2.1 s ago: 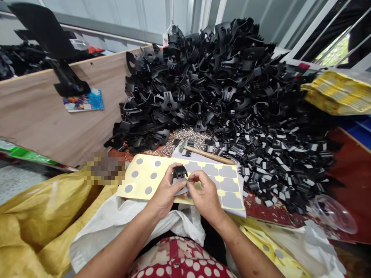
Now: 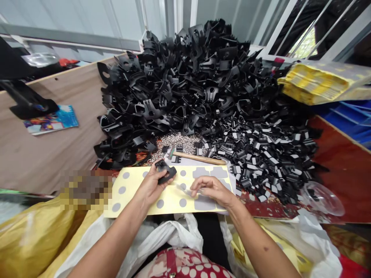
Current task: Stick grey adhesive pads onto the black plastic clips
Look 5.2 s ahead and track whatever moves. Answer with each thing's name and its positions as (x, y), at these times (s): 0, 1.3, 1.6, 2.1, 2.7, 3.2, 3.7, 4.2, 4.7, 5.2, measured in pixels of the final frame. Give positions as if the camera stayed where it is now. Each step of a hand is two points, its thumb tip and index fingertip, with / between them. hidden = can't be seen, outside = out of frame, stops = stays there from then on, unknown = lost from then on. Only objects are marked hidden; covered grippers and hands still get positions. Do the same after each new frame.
yellow backing sheet: (171, 192) (171, 192) (171, 192) (171, 192) (171, 192) (171, 189) (161, 180) (156, 186) stops
black plastic clip: (165, 171) (170, 182) (167, 185) (147, 225) hidden hidden hidden hidden hidden hidden
black plastic clip: hidden hidden hidden (145, 147) (155, 158) (159, 192) (151, 177) (188, 174) (183, 174) (181, 174)
grey adhesive pad: (185, 191) (174, 194) (173, 199) hidden hidden hidden hidden hidden hidden hidden
left hand: (170, 171)/(163, 164) (177, 187)/(171, 172) (176, 188)/(168, 177) (138, 234)/(156, 219) (143, 198)/(142, 184) (157, 187)/(154, 172) (146, 181)/(152, 165) (188, 175)/(188, 160) (186, 173)/(183, 163) (185, 173)/(181, 163)
right hand: (200, 191)/(195, 191) (185, 186)/(183, 185) (181, 194)/(176, 188) (168, 168)/(167, 169) (156, 163)/(159, 156) (194, 200)/(190, 187) (203, 185)/(196, 183) (193, 203)/(184, 202) (189, 213)/(182, 213) (190, 215)/(181, 215)

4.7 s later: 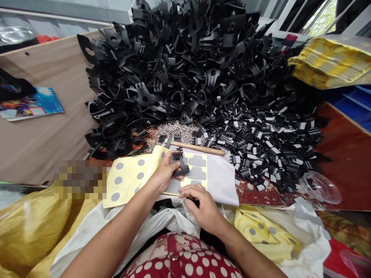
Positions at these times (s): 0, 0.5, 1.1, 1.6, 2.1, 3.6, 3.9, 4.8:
black plastic clip: (180, 164) (177, 164) (184, 177) (183, 177) (183, 179) hidden hidden hidden
black plastic clip: hidden hidden hidden hidden hidden hidden (212, 113) (184, 171)
grey adhesive pad: (186, 184) (186, 184) (186, 184) (186, 184) (186, 184) (186, 184) (186, 184) (196, 175)
left hand: (183, 163)/(180, 154) (182, 163)/(178, 153) (179, 168)/(185, 164) (180, 168)/(185, 164) (189, 181)/(181, 169) unknown
right hand: (186, 203)/(179, 203) (187, 205)/(177, 205) (200, 183)/(201, 177) (198, 183)/(198, 179) (195, 187)/(194, 178) (212, 117)/(208, 118) (221, 112)/(216, 112) (210, 180)/(204, 175)

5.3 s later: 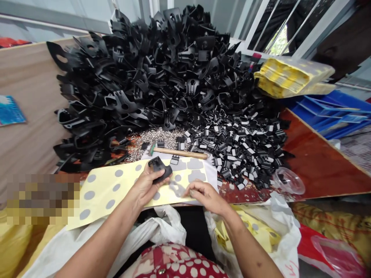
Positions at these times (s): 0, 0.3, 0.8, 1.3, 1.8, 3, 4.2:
yellow backing sheet: (138, 189) (138, 189) (138, 189) (138, 189) (140, 186) (140, 190) (147, 193)
black plastic clip: (160, 169) (168, 177) (169, 181) (168, 180) (161, 219) hidden hidden
black plastic clip: hidden hidden hidden hidden hidden (147, 211) (171, 164)
grey adhesive pad: (179, 165) (179, 165) (179, 165) (179, 165) (179, 165) (179, 165) (185, 175)
left hand: (167, 171)/(159, 163) (168, 171)/(167, 162) (165, 174)/(171, 169) (171, 181)/(171, 169) (154, 214)/(165, 203) (147, 204)/(148, 185) (172, 159)/(169, 147)
right hand: (191, 192)/(187, 195) (193, 186)/(195, 179) (184, 185)/(183, 182) (183, 186)/(181, 185) (176, 194)/(179, 177) (164, 219)/(151, 222) (188, 189)/(187, 184)

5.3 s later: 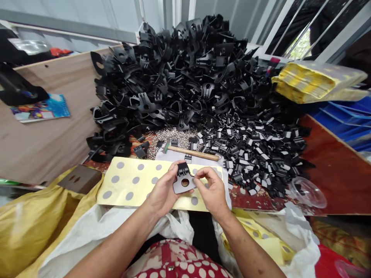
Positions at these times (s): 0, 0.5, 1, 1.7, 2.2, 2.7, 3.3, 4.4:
black plastic clip: (183, 174) (182, 174) (180, 176) (128, 226) hidden hidden hidden hidden
black plastic clip: (142, 149) (142, 149) (142, 149) (142, 149) (142, 171) (187, 173) (191, 161) (195, 174)
grey adhesive pad: (218, 203) (218, 203) (218, 203) (218, 203) (218, 203) (207, 195) (193, 185) (196, 185)
left hand: (179, 165)/(184, 163) (179, 170)/(182, 164) (187, 180)/(178, 168) (125, 225)/(134, 211) (137, 207)/(130, 183) (188, 171)/(189, 155) (193, 162)/(192, 145) (195, 166)/(198, 165)
right hand: (196, 179)/(197, 177) (195, 179)/(196, 178) (192, 185)/(189, 178) (154, 159)/(149, 155) (146, 184)/(144, 175) (198, 197)/(196, 181) (209, 191)/(203, 188) (209, 180)/(210, 180)

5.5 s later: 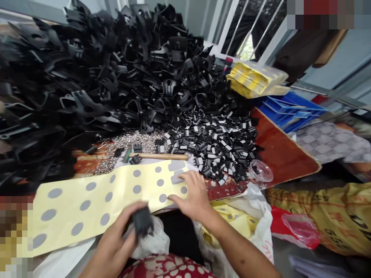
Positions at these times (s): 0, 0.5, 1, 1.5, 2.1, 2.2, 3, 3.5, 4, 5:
yellow backing sheet: (113, 199) (116, 198) (116, 198) (117, 199) (117, 196) (121, 197) (111, 238) stops
black plastic clip: hidden hidden (174, 136) (170, 160) (170, 159) (172, 159) (172, 175) (170, 174) (165, 180) (147, 190)
grey adhesive pad: (178, 178) (178, 178) (178, 178) (181, 178) (192, 201) (189, 198) (175, 187) (172, 187) (172, 192) (154, 203)
right hand: (173, 192)/(178, 181) (186, 127)/(184, 122) (176, 142)/(177, 136) (190, 175)/(187, 177) (193, 217)/(188, 208) (197, 201)/(195, 195) (187, 181)/(189, 178) (184, 181)/(186, 178) (183, 188)/(181, 174) (171, 188)/(167, 184)

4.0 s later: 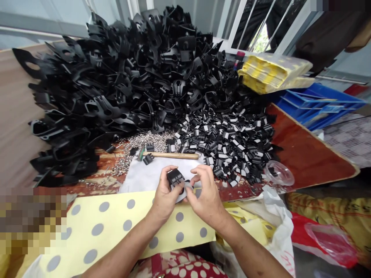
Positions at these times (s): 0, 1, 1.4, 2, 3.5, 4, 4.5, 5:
yellow backing sheet: (130, 225) (130, 225) (130, 185) (122, 183) (131, 187) (131, 185) (132, 181) (129, 184)
black plastic clip: (176, 179) (159, 188) (22, 271) hidden hidden hidden hidden hidden
black plastic clip: hidden hidden hidden hidden (162, 191) (184, 188) (182, 190) (157, 180)
grey adhesive pad: (182, 191) (166, 200) (54, 269) hidden hidden hidden hidden hidden
grey adhesive pad: (186, 166) (186, 166) (186, 166) (186, 166) (186, 166) (186, 166) (186, 166) (181, 175)
left hand: (184, 181)/(175, 169) (166, 196)/(157, 175) (56, 256)/(45, 231) (63, 222)/(72, 213) (170, 190)/(169, 184) (182, 188)/(188, 176) (180, 188)/(187, 178) (163, 177)/(160, 164)
right hand: (193, 188)/(190, 174) (181, 187)/(177, 182) (150, 189)/(145, 171) (148, 181)/(149, 176) (184, 197)/(180, 190) (198, 170)/(189, 168) (189, 164)/(184, 160) (189, 170)/(191, 162)

